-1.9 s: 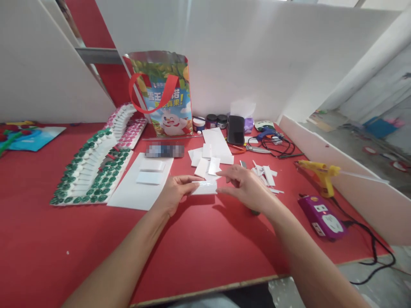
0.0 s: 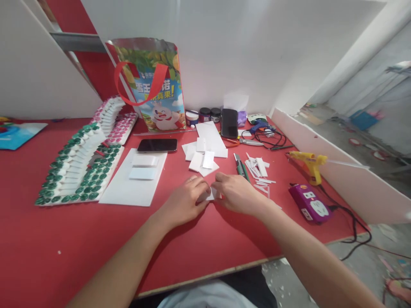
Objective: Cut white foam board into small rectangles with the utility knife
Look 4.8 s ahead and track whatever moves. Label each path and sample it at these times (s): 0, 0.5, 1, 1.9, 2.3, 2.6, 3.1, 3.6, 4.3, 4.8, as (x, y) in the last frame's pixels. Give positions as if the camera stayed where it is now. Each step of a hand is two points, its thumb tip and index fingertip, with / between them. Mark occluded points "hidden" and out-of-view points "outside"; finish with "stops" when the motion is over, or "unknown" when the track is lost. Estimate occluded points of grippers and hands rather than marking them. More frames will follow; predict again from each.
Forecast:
small white foam board rectangle: (211, 194) (213, 193) (215, 192) (215, 190) (214, 190) (214, 190) (208, 191) (208, 190) (209, 190) (205, 179)
left hand: (208, 197)/(209, 197) (209, 196)/(209, 197) (211, 195)/(215, 196) (211, 196)/(215, 194) (211, 194)/(216, 192) (212, 194)/(217, 191) (192, 189)/(200, 181) (199, 191)/(204, 185) (202, 196)/(210, 187) (197, 184)/(197, 159)
right hand: (216, 196)/(218, 195) (224, 195)/(223, 185) (223, 196)/(217, 188) (220, 195)/(218, 184) (219, 194)/(216, 184) (221, 199)/(213, 190) (222, 196)/(213, 191) (225, 194)/(213, 190) (223, 195)/(214, 190) (208, 186)/(203, 174)

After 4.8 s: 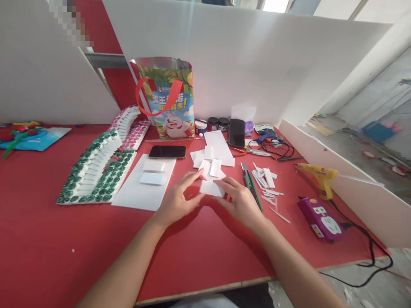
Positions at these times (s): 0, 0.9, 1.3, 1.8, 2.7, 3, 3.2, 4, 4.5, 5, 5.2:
left hand: (204, 193)/(205, 168) (204, 185)/(210, 175) (203, 185)/(208, 172) (205, 186)/(207, 173) (209, 196)/(210, 182) (210, 193)/(211, 182) (209, 189)/(208, 182) (206, 186)/(203, 180) stops
right hand: (214, 195)/(210, 183) (216, 191)/(212, 175) (217, 191)/(212, 174) (217, 191)/(210, 175) (215, 195)/(210, 181) (215, 195)/(210, 182) (215, 196)/(208, 183) (218, 186)/(217, 196) stops

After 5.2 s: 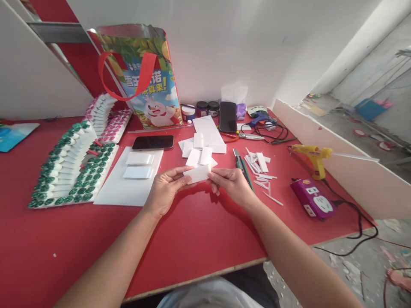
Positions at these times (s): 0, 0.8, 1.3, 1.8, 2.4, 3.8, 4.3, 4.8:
right hand: (207, 173)/(209, 185) (202, 187)/(200, 177) (203, 188)/(200, 174) (206, 186)/(202, 171) (206, 185)/(202, 170) stops

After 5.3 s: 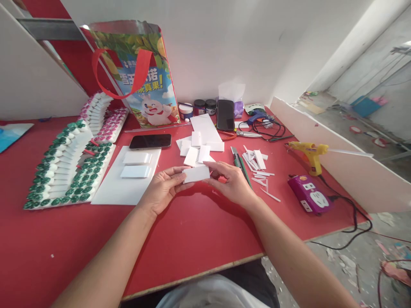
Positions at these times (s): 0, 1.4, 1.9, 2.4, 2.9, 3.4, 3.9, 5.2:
small white foam board rectangle: (196, 174) (196, 172) (197, 175) (197, 176) (197, 176) (194, 175) (197, 181) (201, 184)
left hand: (189, 173)/(187, 168) (187, 172)/(187, 167) (190, 174)/(190, 169) (189, 174)/(190, 169) (190, 174)/(191, 170) (188, 172)/(188, 168) (195, 175)/(193, 170) (198, 187)/(203, 179)
right hand: (205, 179)/(201, 164) (203, 183)/(198, 157) (201, 183)/(200, 166) (203, 184)/(202, 170) (203, 184)/(202, 170) (204, 184)/(202, 166) (202, 187)/(198, 176) (209, 194)/(204, 176)

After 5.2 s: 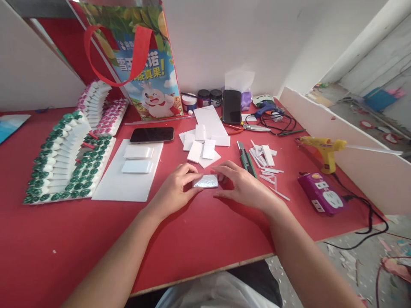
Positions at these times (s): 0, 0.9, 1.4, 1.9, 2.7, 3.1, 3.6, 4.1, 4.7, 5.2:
left hand: (203, 185)/(208, 176) (205, 187)/(208, 176) (204, 186)/(206, 176) (204, 186)/(205, 175) (205, 185)/(212, 178) (206, 186)/(214, 183) (206, 186)/(214, 186) (208, 186)/(214, 185) (191, 192)/(205, 170) (202, 192)/(206, 173)
right hand: (215, 192)/(209, 172) (218, 185)/(210, 178) (217, 185)/(210, 178) (216, 185)/(211, 178) (218, 185)/(211, 178) (220, 186)/(213, 180) (230, 179)/(218, 171) (218, 188)/(211, 180) stops

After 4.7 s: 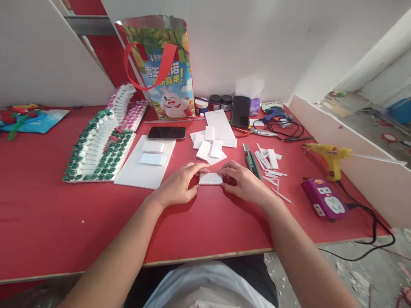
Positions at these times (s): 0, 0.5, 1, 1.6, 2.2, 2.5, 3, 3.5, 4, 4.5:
green utility knife: (252, 163) (252, 163) (252, 163) (250, 162) (249, 169) (244, 173) (236, 175) (232, 175) (232, 178) (237, 188)
left hand: (198, 185)/(212, 166) (208, 186)/(212, 168) (211, 182)/(217, 182) (212, 179)/(218, 177) (213, 178)/(218, 176) (213, 178)/(220, 175) (214, 178)/(220, 175) (214, 179)/(220, 175) (212, 177)/(220, 175) (211, 178)/(222, 174)
right hand: (224, 183)/(215, 175) (223, 182)/(214, 175) (223, 184)/(214, 176) (252, 176)/(255, 170) (256, 182)/(252, 170) (251, 183)/(245, 174) (243, 187)/(238, 184) (243, 188)/(237, 184) (245, 192)/(240, 186) (251, 205)/(244, 195)

